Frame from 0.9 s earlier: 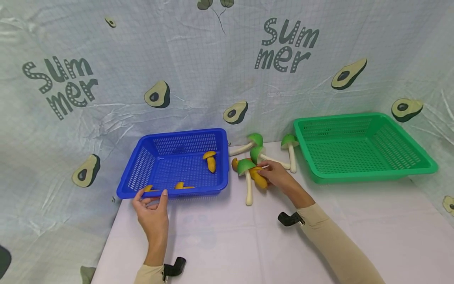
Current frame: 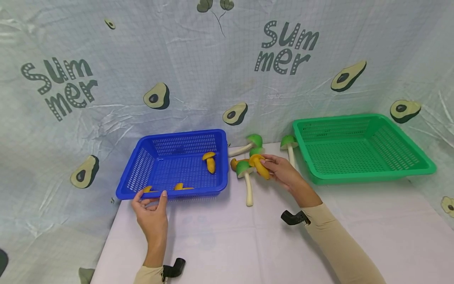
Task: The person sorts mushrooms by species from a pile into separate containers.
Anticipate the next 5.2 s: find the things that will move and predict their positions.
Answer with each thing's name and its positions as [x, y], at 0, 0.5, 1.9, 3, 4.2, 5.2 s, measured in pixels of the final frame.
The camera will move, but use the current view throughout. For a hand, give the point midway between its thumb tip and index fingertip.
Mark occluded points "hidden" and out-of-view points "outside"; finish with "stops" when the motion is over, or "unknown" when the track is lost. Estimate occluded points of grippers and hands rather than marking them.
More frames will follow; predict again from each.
yellow toy mushroom: [260, 166] [256, 170] [250, 165] [236, 162] [222, 161] [217, 160]
right hand: [257, 159] [253, 164] [246, 161] [232, 158] [219, 156] [216, 156]

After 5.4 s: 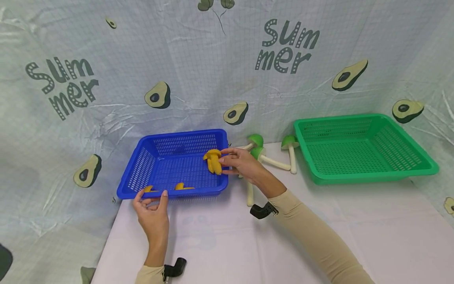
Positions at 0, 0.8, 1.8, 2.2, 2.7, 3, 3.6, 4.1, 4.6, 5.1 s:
yellow toy mushroom: [215, 161] [200, 182] stops
yellow toy mushroom: [236, 165] [236, 165] [236, 165] [236, 165] [236, 165] [236, 165] [237, 165] [241, 168] [245, 170] [249, 170]
green-capped mushroom with long white stem: [250, 186] [250, 186] [250, 186] [250, 186] [250, 186] [250, 187] [236, 190] stops
right hand: [217, 156] [223, 158] [233, 153] [236, 148] [233, 152] [236, 154] [233, 156] [237, 165] [241, 170] [243, 168]

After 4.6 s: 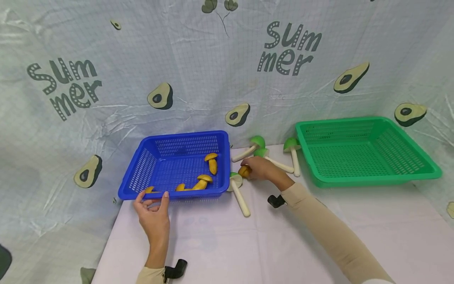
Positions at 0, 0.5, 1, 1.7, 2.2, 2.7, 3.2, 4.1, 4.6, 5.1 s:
yellow toy mushroom: [246, 172] [250, 171] [251, 169] [245, 165] [236, 163] [225, 162] [220, 162] [216, 179] stops
right hand: [242, 172] [245, 170] [244, 165] [238, 160] [229, 158] [220, 157] [216, 156] [229, 159] [234, 162] [244, 162]

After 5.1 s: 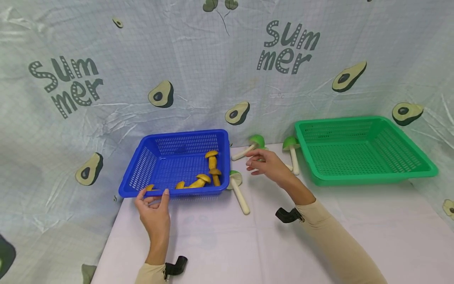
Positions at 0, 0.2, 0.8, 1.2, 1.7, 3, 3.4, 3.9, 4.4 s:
green-capped mushroom with long white stem: [237, 189] [237, 189] [237, 189] [237, 189] [237, 189] [237, 189] [239, 191] [243, 189] [249, 186]
left hand: [153, 189] [155, 189] [175, 192] [195, 195] [211, 201] [234, 195] [239, 194] [241, 193] [246, 189]
right hand: [244, 160] [253, 158] [294, 154] [332, 154] [377, 156] [406, 173] stops

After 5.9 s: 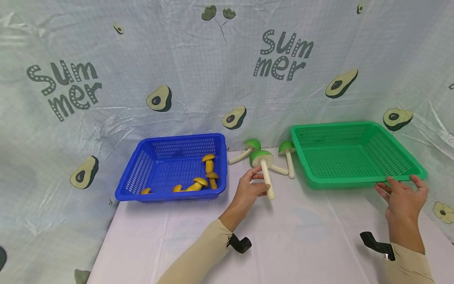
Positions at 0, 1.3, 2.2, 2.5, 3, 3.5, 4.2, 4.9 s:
green-capped mushroom with long white stem: [265, 171] [290, 153] [301, 143] [301, 143] [301, 143] [304, 145] [311, 146] [335, 164]
left hand: [264, 176] [288, 154] [299, 145] [299, 145] [299, 145] [300, 146] [304, 145] [286, 146]

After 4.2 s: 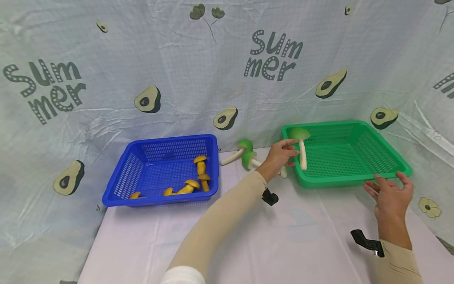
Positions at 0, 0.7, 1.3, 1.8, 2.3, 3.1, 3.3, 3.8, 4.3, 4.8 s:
green-capped mushroom with long white stem: [302, 147] [325, 164] stops
green-capped mushroom with long white stem: [257, 163] [257, 163] [257, 163] [257, 163] [257, 163] [249, 169] [246, 170] [250, 169] [252, 168] [253, 162]
left hand: [295, 145] [277, 146] [260, 149] [260, 157] [258, 162] [247, 166] [247, 167] [251, 173] [252, 170] [255, 165]

